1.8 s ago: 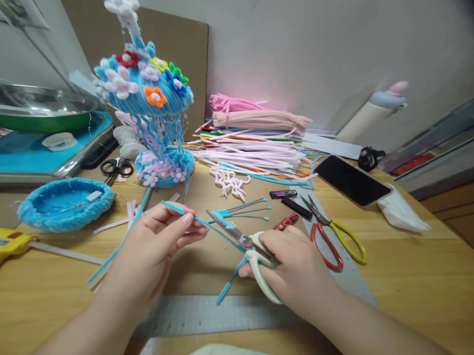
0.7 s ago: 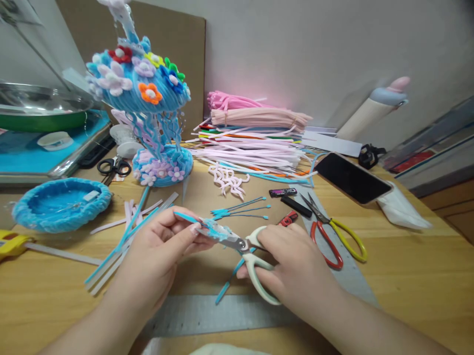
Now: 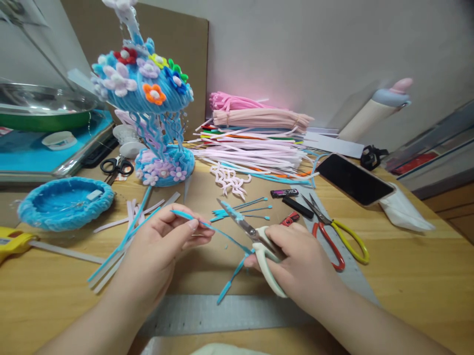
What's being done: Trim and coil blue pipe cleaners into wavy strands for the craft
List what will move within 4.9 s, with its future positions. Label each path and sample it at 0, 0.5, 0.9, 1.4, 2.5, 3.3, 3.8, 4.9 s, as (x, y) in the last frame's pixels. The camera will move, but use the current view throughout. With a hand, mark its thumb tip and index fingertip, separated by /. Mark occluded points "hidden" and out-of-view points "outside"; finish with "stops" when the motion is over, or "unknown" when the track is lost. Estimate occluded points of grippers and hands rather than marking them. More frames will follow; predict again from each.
white-handled scissors: (256, 238) (249, 243) (249, 240) (247, 243) stops
blue pipe cleaner piece: (212, 228) (192, 215) (192, 216) (194, 217) (193, 216) (192, 217) (190, 217) (197, 219)
left hand: (205, 221)/(197, 220) (185, 203)/(181, 210) (189, 204)/(181, 210) (188, 207)/(182, 211) (189, 208)/(182, 212) (190, 208)/(183, 212) (188, 206)/(180, 212) (194, 210)/(189, 215)
right hand: (244, 256)/(265, 257) (247, 258)/(261, 249) (244, 257)/(262, 247) (244, 259)/(262, 255) (239, 272)/(258, 254) (238, 269)/(258, 257) (242, 264)/(262, 264) (241, 263)/(259, 255)

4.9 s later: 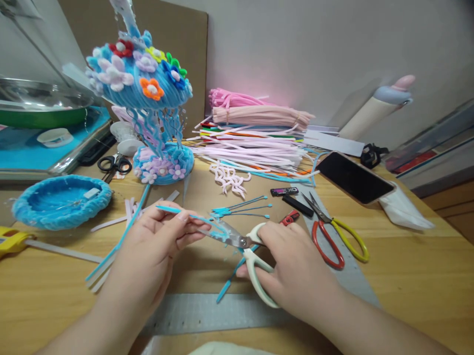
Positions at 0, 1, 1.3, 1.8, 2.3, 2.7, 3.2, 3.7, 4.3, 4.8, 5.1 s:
right hand: (242, 262)/(259, 254) (237, 272)/(255, 256) (236, 270)/(256, 257) (237, 272)/(258, 262) (243, 258)/(264, 261) (238, 266)/(258, 252) (243, 260)/(263, 249) (238, 274)/(257, 257) (234, 280)/(257, 264) (235, 274)/(256, 266) (237, 272)/(259, 269)

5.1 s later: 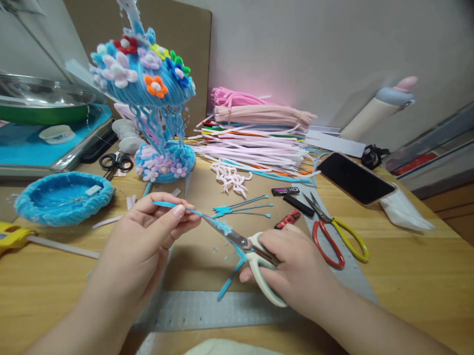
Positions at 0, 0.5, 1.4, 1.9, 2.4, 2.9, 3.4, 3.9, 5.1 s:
white-handled scissors: (247, 247) (246, 245) (245, 245) (245, 245) (245, 245) (245, 245) (246, 244) (267, 219) (270, 214)
blue pipe cleaner piece: (198, 213) (198, 214) (213, 228) (212, 227) (214, 229) (213, 228) (214, 227) (220, 225) (236, 234)
blue pipe cleaner piece: (236, 271) (236, 271) (236, 271) (236, 271) (236, 271) (236, 271) (236, 271) (236, 271) (244, 239)
left hand: (189, 205)/(184, 205) (192, 209)/(185, 206) (216, 223)/(204, 219) (214, 221)/(203, 217) (218, 223)/(205, 221) (215, 224)/(201, 221) (216, 224)/(204, 222) (216, 223)/(206, 224) (218, 263)/(222, 275)
right hand: (239, 270)/(260, 267) (239, 269)/(260, 263) (237, 275)/(258, 260) (236, 272)/(258, 259) (236, 276)/(259, 260) (243, 262)/(263, 263) (239, 267)/(264, 263) (259, 236)/(284, 244) (261, 232)/(281, 237)

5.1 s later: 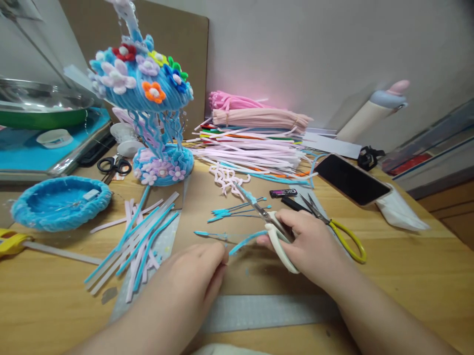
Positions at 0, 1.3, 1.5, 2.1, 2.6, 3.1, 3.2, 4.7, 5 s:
white-handled scissors: (268, 217) (258, 231) (257, 226) (249, 240) (248, 242) (245, 243) stops
blue pipe cleaner piece: (243, 243) (199, 205) (199, 208) (199, 213) (195, 212) (194, 218) (196, 219) (194, 216) (193, 213)
left hand: (217, 266)/(221, 279) (185, 203)/(178, 205) (187, 203)/(182, 207) (187, 204)/(178, 206) (178, 200)/(174, 199) (198, 210)/(187, 212) (199, 212)/(189, 213) (191, 208)/(182, 208) (182, 201)/(179, 205)
right hand: (259, 235)/(279, 239) (248, 253)/(267, 248) (252, 245)/(269, 238) (241, 263)/(262, 255) (240, 263)/(265, 262) (239, 270)/(259, 253) (239, 270)/(259, 253) (236, 274)/(259, 268) (237, 270)/(263, 267)

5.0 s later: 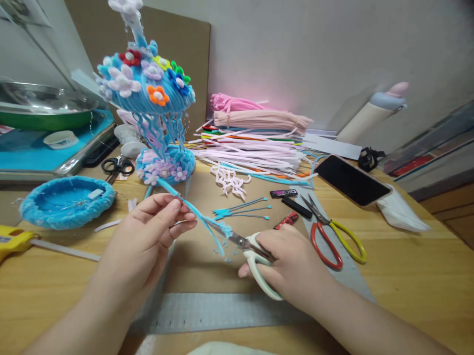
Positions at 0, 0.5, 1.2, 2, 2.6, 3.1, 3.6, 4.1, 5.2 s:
white-handled scissors: (246, 245) (244, 248) (245, 243) (245, 247) (244, 248) (244, 248) (246, 249) (253, 238) (245, 244)
blue pipe cleaner piece: (196, 211) (192, 222) (203, 217) (209, 221) (212, 225) (209, 224) (210, 224) (207, 219) (210, 227)
left hand: (184, 200)/(182, 203) (184, 199)/(185, 195) (195, 207)/(193, 208) (202, 212)/(196, 211) (209, 215)/(201, 214) (203, 214)/(197, 212) (201, 214)/(195, 211) (198, 210)/(196, 213) (196, 210)/(185, 218)
right hand: (238, 267)/(263, 265) (236, 272)/(260, 267) (236, 272)/(259, 255) (235, 278)/(261, 266) (236, 279)/(261, 261) (235, 282)/(263, 268) (236, 278)/(262, 270) (241, 266)/(265, 253) (246, 258)/(259, 252)

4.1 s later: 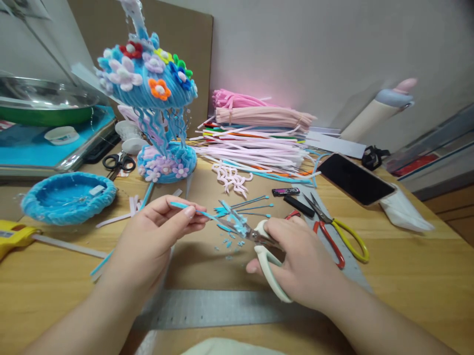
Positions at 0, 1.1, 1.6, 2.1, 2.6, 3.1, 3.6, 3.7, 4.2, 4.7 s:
white-handled scissors: (255, 236) (246, 242) (244, 241) (247, 243) (245, 239) (243, 243) stops
left hand: (200, 207)/(197, 210) (198, 207)/(187, 215) (195, 207)/(181, 216) (191, 205)/(179, 213) (195, 212)/(190, 216) (194, 209)/(192, 212) (204, 208)/(197, 216) (205, 210)/(198, 217) (201, 209)/(198, 215) (195, 205)/(195, 208)
right hand: (243, 264)/(267, 252) (247, 256)/(260, 250) (242, 262)/(262, 252) (244, 260)/(263, 251) (242, 256)/(262, 248) (238, 263)/(264, 258) (237, 266)/(254, 250) (237, 266)/(255, 252) (235, 270)/(258, 261) (236, 269)/(260, 263)

